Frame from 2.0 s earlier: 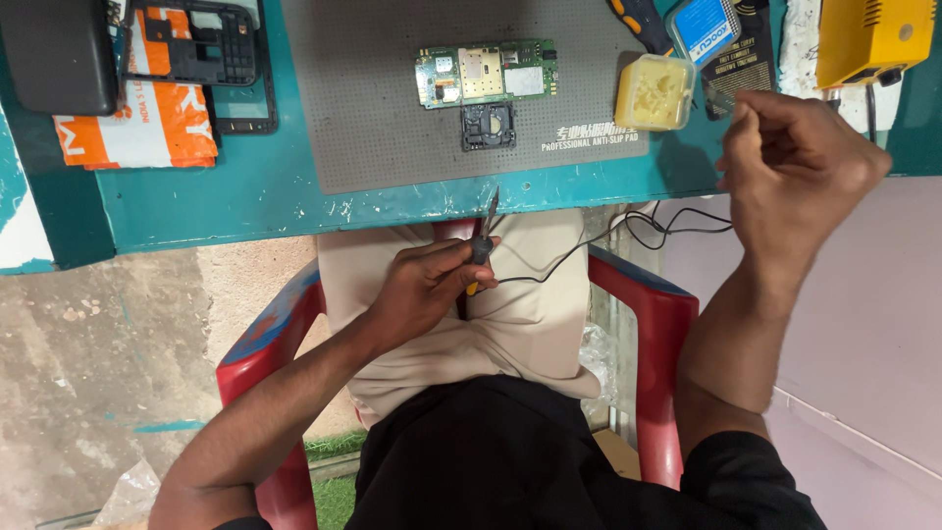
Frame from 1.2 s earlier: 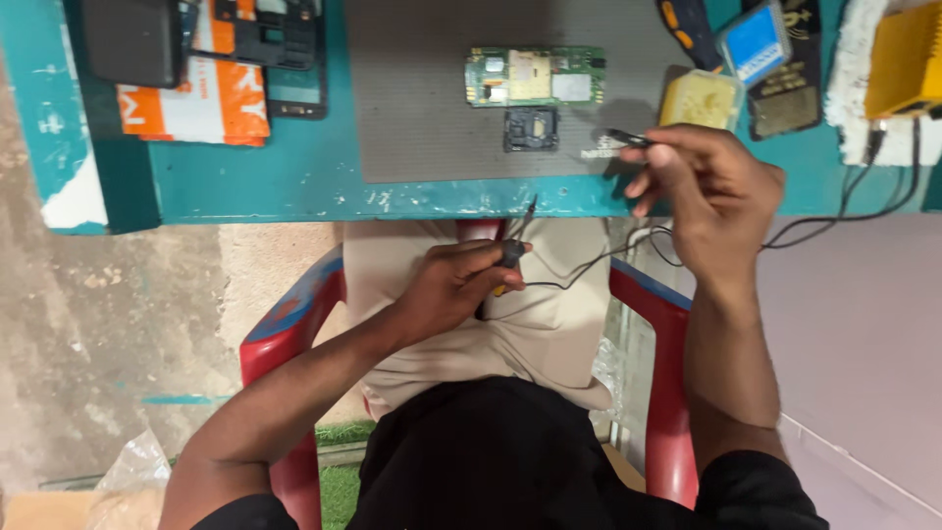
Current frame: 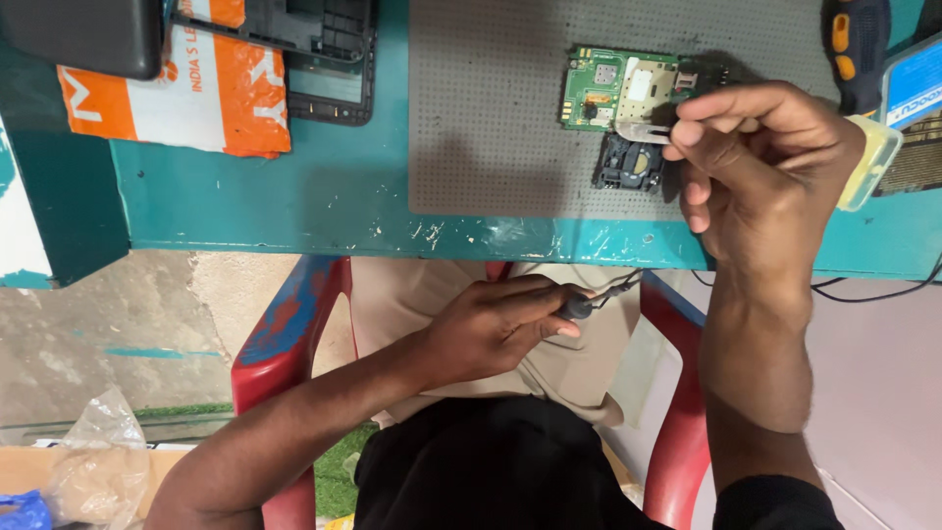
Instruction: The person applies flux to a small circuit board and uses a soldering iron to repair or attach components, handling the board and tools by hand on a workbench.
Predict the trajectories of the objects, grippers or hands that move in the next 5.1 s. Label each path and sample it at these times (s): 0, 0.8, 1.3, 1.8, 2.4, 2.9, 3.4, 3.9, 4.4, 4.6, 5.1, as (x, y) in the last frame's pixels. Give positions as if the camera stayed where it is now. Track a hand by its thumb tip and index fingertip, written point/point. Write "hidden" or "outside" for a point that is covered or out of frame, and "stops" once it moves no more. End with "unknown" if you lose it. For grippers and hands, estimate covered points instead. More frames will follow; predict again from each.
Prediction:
metal scalpel blade: (646, 132) (647, 136) (646, 133) (646, 134) (646, 134) (647, 135) (646, 134) (667, 138) (768, 193) (749, 187) (762, 175)
right hand: (687, 118)/(692, 106) (690, 119)/(693, 110) (692, 118)/(693, 108) (689, 116)/(694, 111) (691, 117)/(694, 112) (691, 114)/(694, 112) (689, 117)/(694, 112) (724, 122)/(728, 112) (787, 220)/(800, 209) (760, 221)/(776, 209) (745, 211)/(772, 206)

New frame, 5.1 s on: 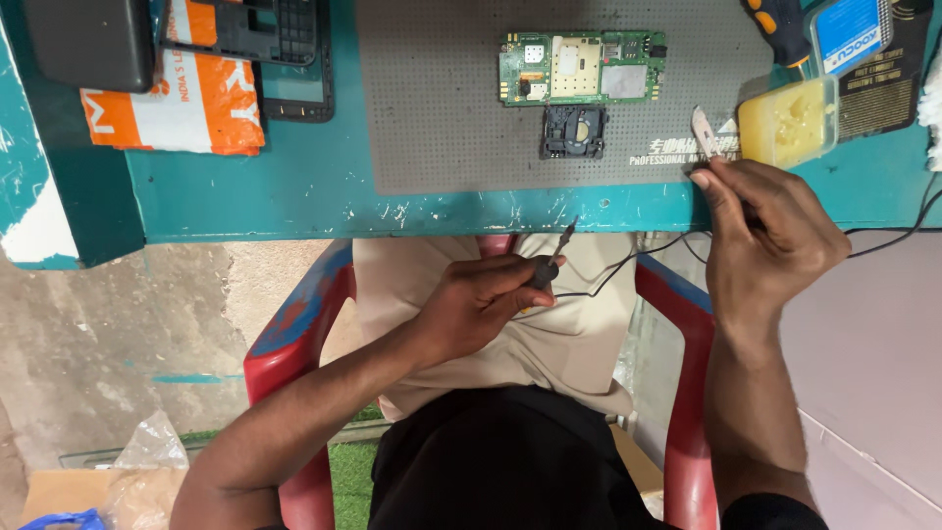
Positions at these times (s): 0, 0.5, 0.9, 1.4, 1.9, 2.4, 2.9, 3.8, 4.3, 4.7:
metal scalpel blade: (706, 135) (701, 133) (690, 132) (696, 134) (672, 167) (669, 172) (796, 148) (820, 153) (798, 144) (795, 146)
left hand: (539, 298)/(557, 265) (546, 298)/(556, 283) (549, 302)/(560, 286) (546, 307)/(556, 298) (546, 308)/(555, 296) (547, 310)/(559, 295) (542, 307)/(556, 283) stops
right hand: (699, 172)/(720, 162) (696, 171)/(718, 156) (688, 168)/(713, 154) (702, 156)/(709, 155) (679, 192)/(699, 177) (681, 189)/(693, 176) (796, 170)/(811, 173) (842, 176)/(847, 170) (804, 168)/(818, 160) (804, 173)/(835, 165)

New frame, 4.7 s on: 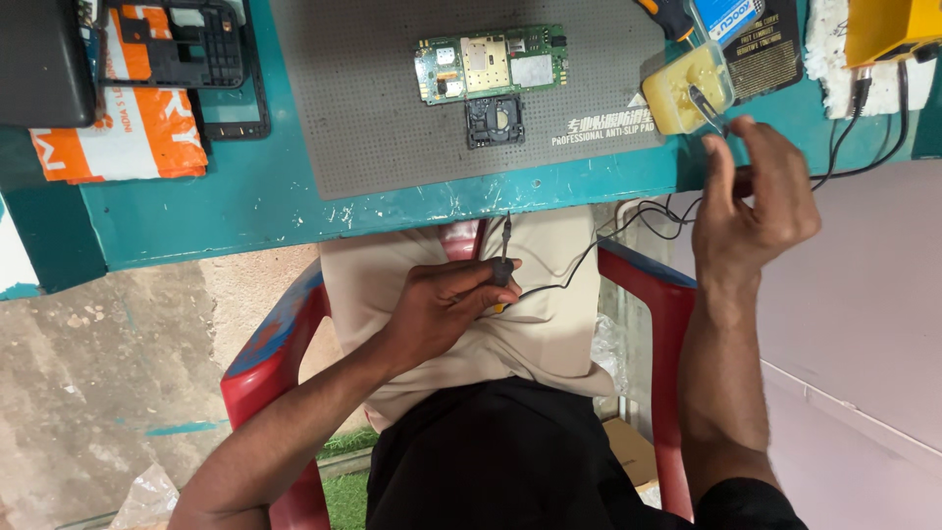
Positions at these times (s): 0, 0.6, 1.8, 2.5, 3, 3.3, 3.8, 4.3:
yellow-handled soldering iron: (502, 271) (529, 258) (619, 217) (590, 217) (566, 198) (575, 199) (574, 222) (639, 155)
green phone circuit board: (492, 63) (492, 63) (486, 49) (469, 54) (468, 55) (473, 53) (467, 56) (453, 45)
left hand: (504, 296)/(515, 276) (520, 291)/(527, 225) (436, 127)/(415, 45) (470, 149)/(418, 90) (459, 148)/(429, 97) (461, 157)/(447, 110) (510, 225)/(517, 190) (453, 127)/(430, 41)
right hand: (722, 135)/(745, 122) (546, 243)/(508, 266) (576, 224)/(598, 226) (568, 245)/(591, 215) (565, 211)/(572, 186) (572, 208)/(579, 190) (560, 244)/(565, 225) (619, 166)/(642, 165)

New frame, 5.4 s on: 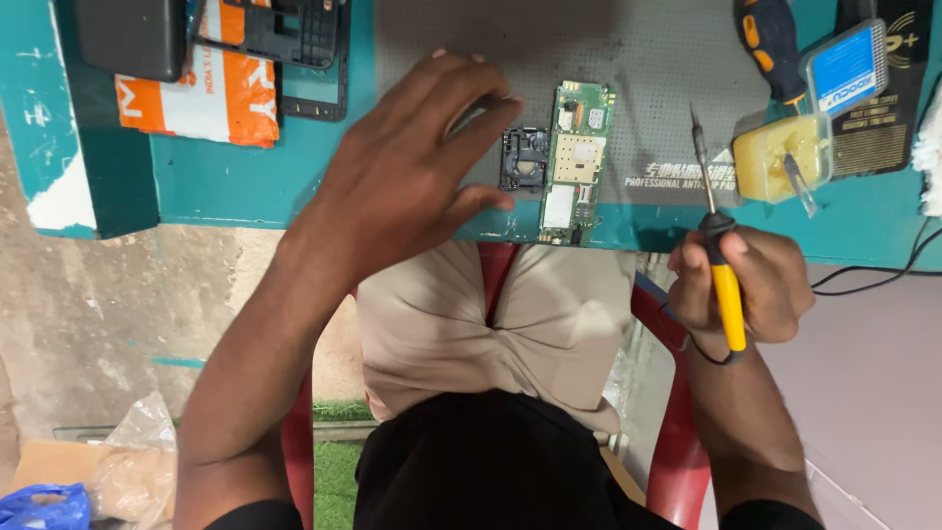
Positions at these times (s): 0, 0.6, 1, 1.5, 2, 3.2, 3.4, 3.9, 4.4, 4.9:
yellow-handled soldering iron: (717, 231) (693, 223) (661, 233) (655, 230) (675, 208) (669, 198) stops
left hand: (506, 210)/(518, 109) (519, 210)/(524, 127) (529, 207)/(533, 119) (527, 205)/(535, 131) (524, 217)/(534, 131) (518, 216)/(528, 137) stops
right hand: (695, 247)/(729, 235) (679, 248)/(707, 226) (655, 252)/(682, 233) (653, 231)/(675, 219) (669, 220)/(700, 198) (673, 215)/(699, 191) stops

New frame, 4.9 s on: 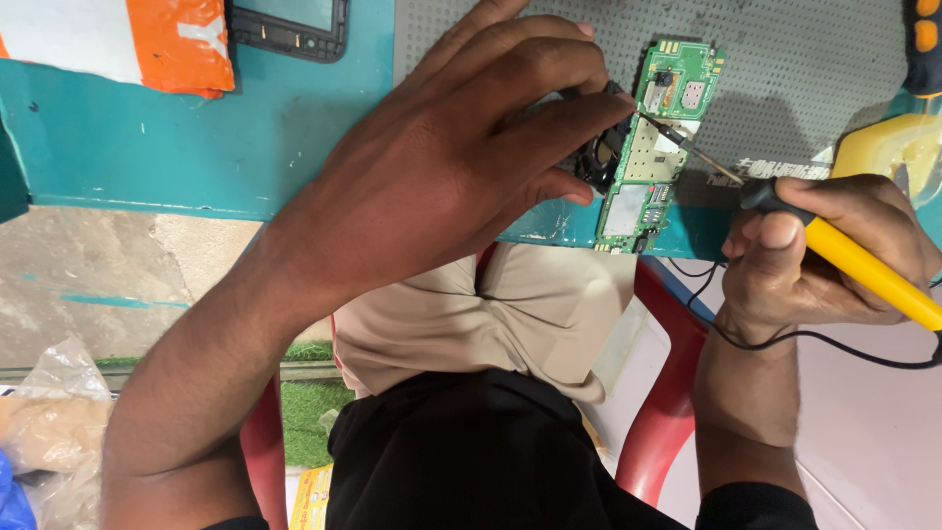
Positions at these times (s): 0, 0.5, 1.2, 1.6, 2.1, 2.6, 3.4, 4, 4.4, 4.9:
right hand: (767, 220)/(794, 186) (759, 216)/(789, 185) (748, 218)/(784, 183) (757, 222)/(789, 188) (756, 219)/(788, 186) (753, 221)/(789, 186) (765, 215)/(793, 183) stops

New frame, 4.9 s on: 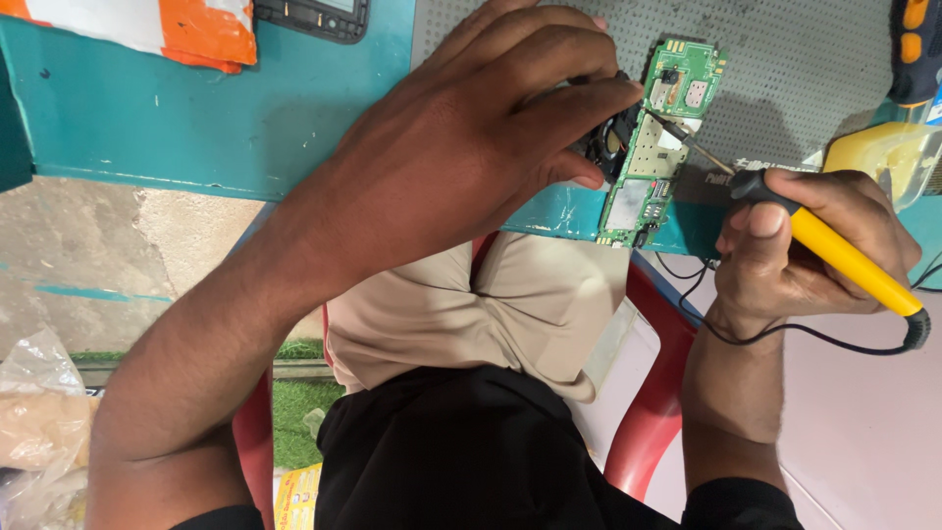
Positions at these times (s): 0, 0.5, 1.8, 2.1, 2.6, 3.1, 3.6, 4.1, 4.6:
yellow-handled soldering iron: (751, 185) (748, 186) (741, 187) (739, 189) (740, 187) (740, 187) (764, 189) (661, 225) (605, 251)
small black plastic speaker housing: (612, 134) (613, 133) (611, 132) (608, 132) (610, 131) (606, 130) (604, 124) (586, 93) (586, 93)
left hand: (591, 213)/(631, 93) (590, 203)/(621, 96) (589, 195)/(623, 88) (594, 197)/(623, 87) (589, 199)/(624, 86) (590, 197)/(621, 88) (591, 192)/(623, 88) (617, 289)/(622, 224) (579, 306)/(605, 248)
right hand: (756, 207)/(779, 178) (754, 202)/(779, 177) (747, 209)/(774, 181) (745, 209)/(774, 182) (743, 210)/(771, 182) (747, 208)/(772, 179) (770, 222)/(795, 189) (642, 229)/(658, 240) (601, 280)/(613, 272)

